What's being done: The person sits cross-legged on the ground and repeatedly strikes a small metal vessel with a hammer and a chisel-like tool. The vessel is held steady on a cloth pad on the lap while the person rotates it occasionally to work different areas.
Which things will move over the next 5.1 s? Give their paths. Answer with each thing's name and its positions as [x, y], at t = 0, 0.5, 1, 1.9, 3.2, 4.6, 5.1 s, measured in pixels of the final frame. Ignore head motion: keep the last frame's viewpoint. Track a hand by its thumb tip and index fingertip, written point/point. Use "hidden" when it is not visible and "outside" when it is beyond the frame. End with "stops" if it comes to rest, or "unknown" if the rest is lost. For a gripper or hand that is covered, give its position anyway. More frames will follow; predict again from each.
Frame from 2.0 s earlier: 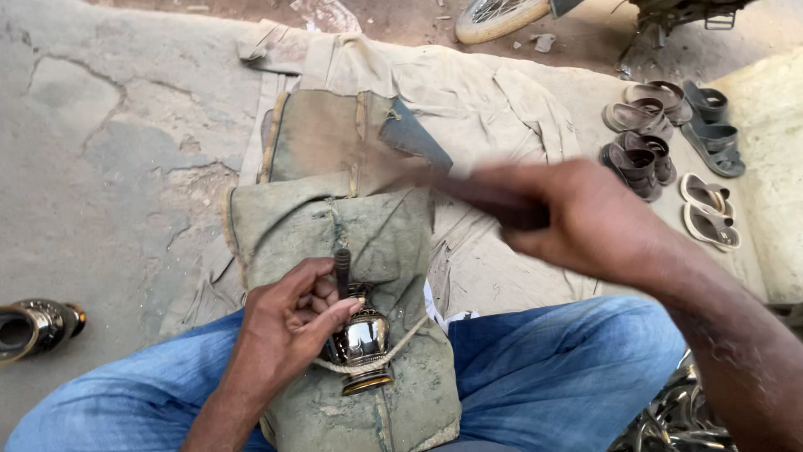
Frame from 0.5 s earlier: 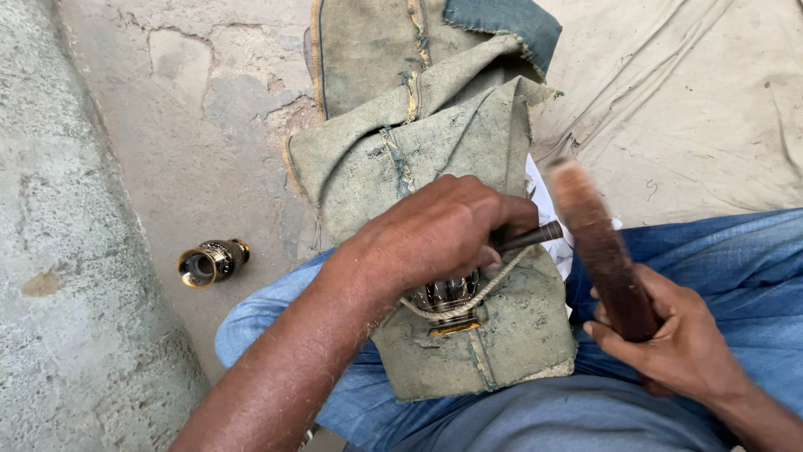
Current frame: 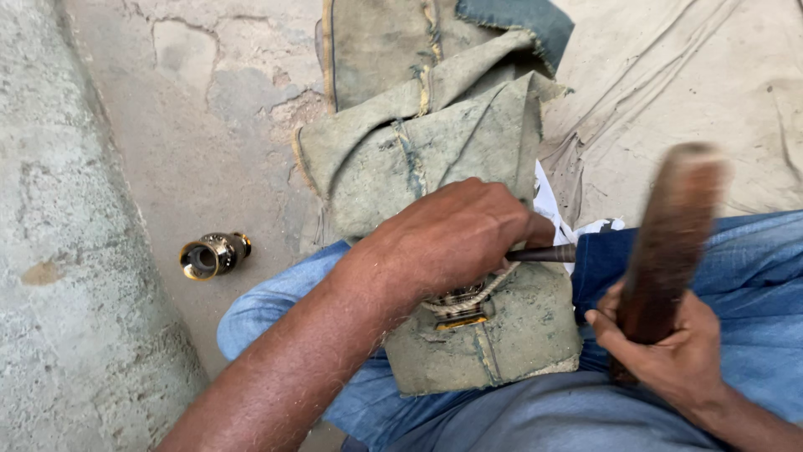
wooden striking stick: [665, 257] [710, 245] [600, 164] [465, 110] [645, 255] [644, 75] [639, 22]
dark metal chisel: [537, 254] [523, 235] [488, 201] [420, 216] [525, 238] [464, 207] [418, 226]
left hand: [510, 236]/[552, 240] [501, 265]/[536, 220] [484, 242]/[481, 194] [451, 233]/[422, 216] [500, 264]/[541, 223] [474, 244]/[455, 196] [452, 242]/[420, 231]
right hand: [600, 317]/[618, 299] [613, 313]/[627, 302] [654, 241]/[631, 157] [590, 142]/[525, 77] [612, 325]/[631, 296] [642, 158]/[629, 84] [590, 134]/[552, 72]

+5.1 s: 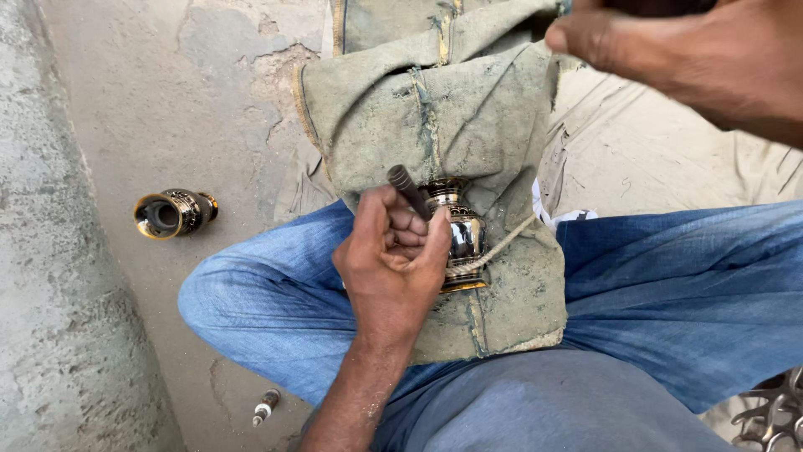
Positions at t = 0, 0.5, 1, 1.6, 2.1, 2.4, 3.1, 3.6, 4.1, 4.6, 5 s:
wooden striking stick: [652, 6] [735, 92] [690, 135] [663, 238] [711, 263] [709, 202] [675, 128] [512, 93] outside [571, 130] [632, 196]
dark metal chisel: [412, 195] [474, 180] [486, 179] [523, 230] [527, 219] [516, 210] [487, 192] [425, 194] [412, 201] [379, 209] [406, 190]
left hand: [444, 214]/[413, 200] [480, 218]/[469, 163] [486, 216]/[486, 165] [499, 253]/[537, 214] [511, 248]/[546, 213] [499, 243]/[530, 191] [481, 228]/[481, 175] [451, 218]/[425, 193] [444, 218]/[415, 205] [409, 227]/[383, 205] [436, 218]/[418, 196]
right hand: [590, 116]/[562, 49] [650, 142]/[670, 99] [643, 222]/[647, 184] [598, 295]/[616, 278] [611, 295]/[633, 273] [629, 285]/[653, 231] [662, 208]/[663, 145] [614, 103]/[550, 51] [499, 81]/outside [559, 198]/[561, 146] [600, 258]/[598, 206]

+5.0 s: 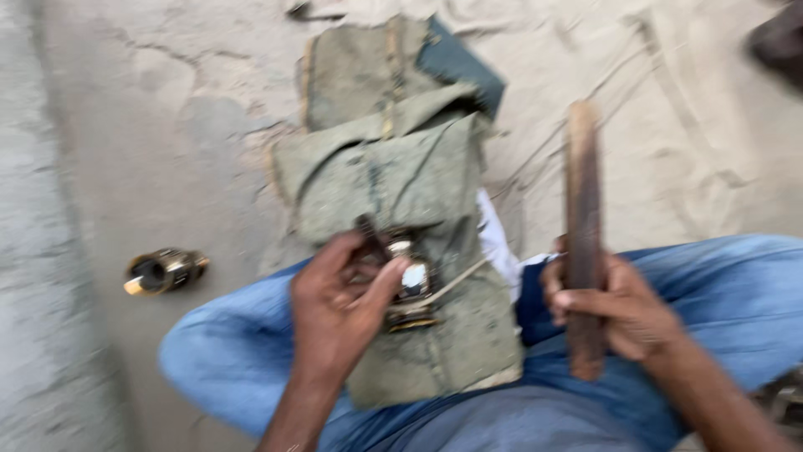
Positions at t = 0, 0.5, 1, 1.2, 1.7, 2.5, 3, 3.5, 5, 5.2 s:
wooden striking stick: [583, 239] [643, 166] [548, 142] [529, 159] [620, 194] [569, 298] [663, 216] [566, 191] [635, 201] [583, 260]
dark metal chisel: [374, 241] [420, 233] [433, 230] [440, 234] [457, 251] [477, 294] [445, 250] [440, 250] [318, 226] [347, 239]
left hand: [402, 265]/[386, 246] [430, 266]/[414, 215] [435, 264]/[427, 217] [439, 267]/[437, 221] [451, 279]/[456, 232] [459, 310]/[498, 282] [448, 274]/[445, 226] [440, 280]/[433, 233] [354, 243]/[330, 210] [370, 255]/[351, 225]
right hand: [562, 298]/[557, 249] [585, 262]/[597, 238] [543, 223]/[541, 186] [551, 234]/[548, 204] [575, 275]/[578, 260] [558, 280]/[576, 272] [580, 268]/[591, 255] [605, 252]/[591, 209] [575, 273]/[584, 235] [560, 289]/[558, 262]

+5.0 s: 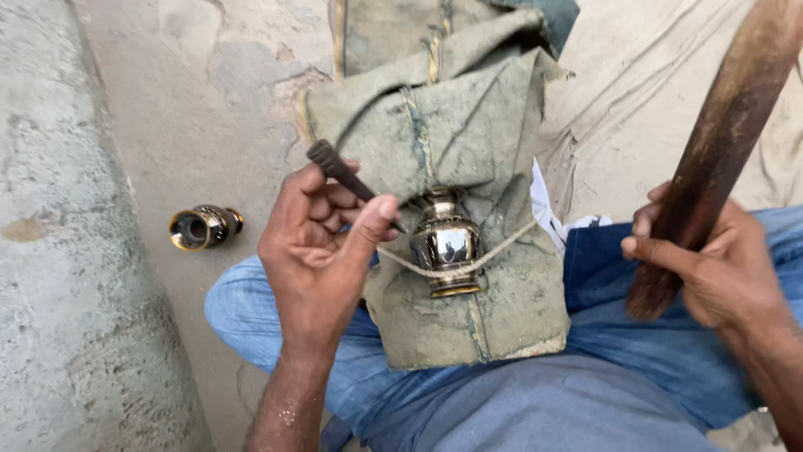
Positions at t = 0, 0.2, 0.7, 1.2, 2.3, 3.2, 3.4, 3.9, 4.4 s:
wooden striking stick: [715, 157] [639, 224] [669, 212] [775, 80] [605, 52] [671, 173] [728, 136] [691, 69] [651, 22]
dark metal chisel: [354, 185] [382, 198] [436, 188] [415, 213] [455, 193] [493, 191] [493, 191] [471, 190] [439, 190]
left hand: [392, 204]/[365, 167] [407, 216]/[386, 184] [452, 216]/[440, 182] [448, 220]/[422, 220] [474, 222]/[449, 184] [485, 233]/[499, 170] [483, 236]/[498, 174] [475, 229]/[468, 176] [462, 218]/[438, 184]
right hand: [630, 239]/[645, 196] [609, 255]/[608, 226] [631, 257]/[641, 221] [662, 173]/[678, 87] [665, 91]/[652, 68] [697, 246]/[696, 172] [702, 248]/[725, 199] [699, 202]/[648, 132] [660, 103]/[632, 26]

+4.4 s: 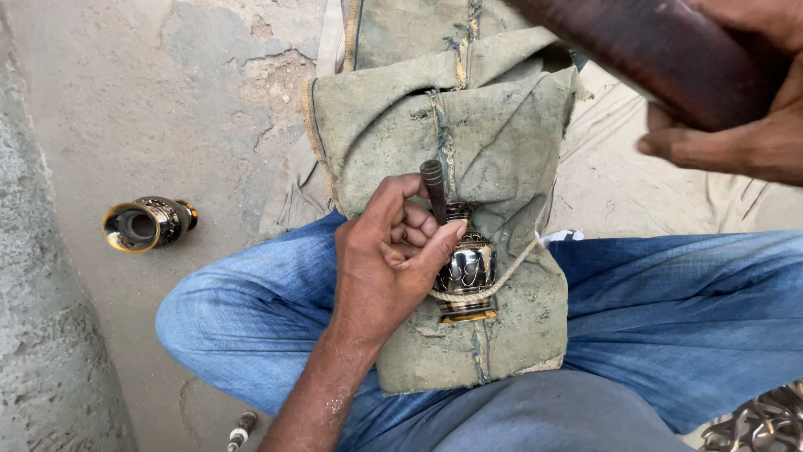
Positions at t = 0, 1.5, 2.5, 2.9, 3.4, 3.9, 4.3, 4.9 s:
wooden striking stick: [652, 50] [672, 305] [641, 313] [645, 333] [729, 223] [664, 176] [645, 165] [563, 133]
dark metal chisel: [437, 197] [543, 250] [542, 273] [546, 291] [487, 203] [496, 207] [476, 197] [455, 196]
left hand: [459, 229]/[436, 191] [510, 268]/[557, 237] [521, 257]/[555, 265] [512, 264]/[553, 280] [491, 243]/[487, 191] [492, 246]/[499, 182] [476, 236]/[470, 191] [469, 230]/[450, 186]
right hand: [651, 129]/[634, 51] [608, 344]/[629, 318] [624, 343]/[655, 330] [626, 340]/[652, 318] [655, 300]/[681, 270] [673, 252]/[688, 184] [677, 217]/[667, 177] [647, 188]/[616, 105]

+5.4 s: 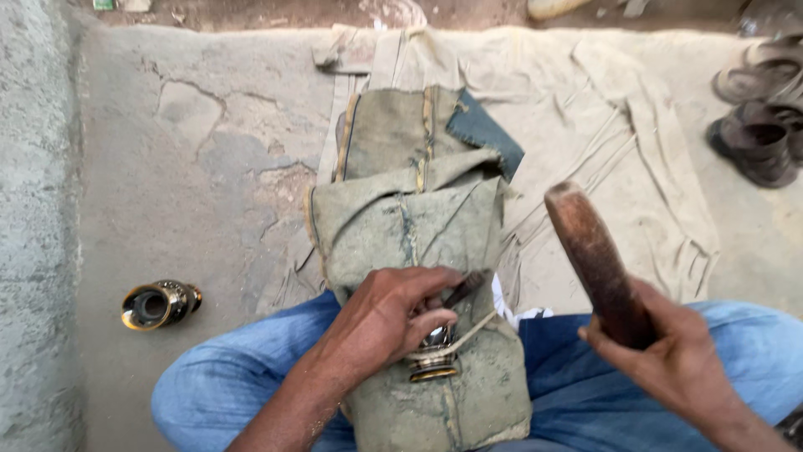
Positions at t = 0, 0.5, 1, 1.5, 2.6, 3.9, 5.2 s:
wooden striking stick: [600, 266] [711, 304] [532, 349] [465, 340] [438, 327] [531, 414] [537, 422]
dark metal chisel: [462, 291] [464, 306] [358, 296] [393, 308] [377, 309] [374, 327] [378, 341]
small shiny metal vase: [433, 342] [433, 342] [433, 342] [429, 338] [418, 325] [419, 341] [419, 343]
left hand: [453, 322]/[459, 279] [455, 327]/[469, 294] [377, 310]/[370, 288] [423, 341]/[398, 267] [410, 335]/[390, 262] [418, 363]/[380, 294] [423, 371]/[382, 302]
right hand: [592, 341]/[597, 282] [604, 330]/[632, 307] [559, 370]/[562, 336] [476, 329]/[468, 292] [450, 316]/[430, 283] [465, 347]/[446, 294] [468, 355]/[451, 305]

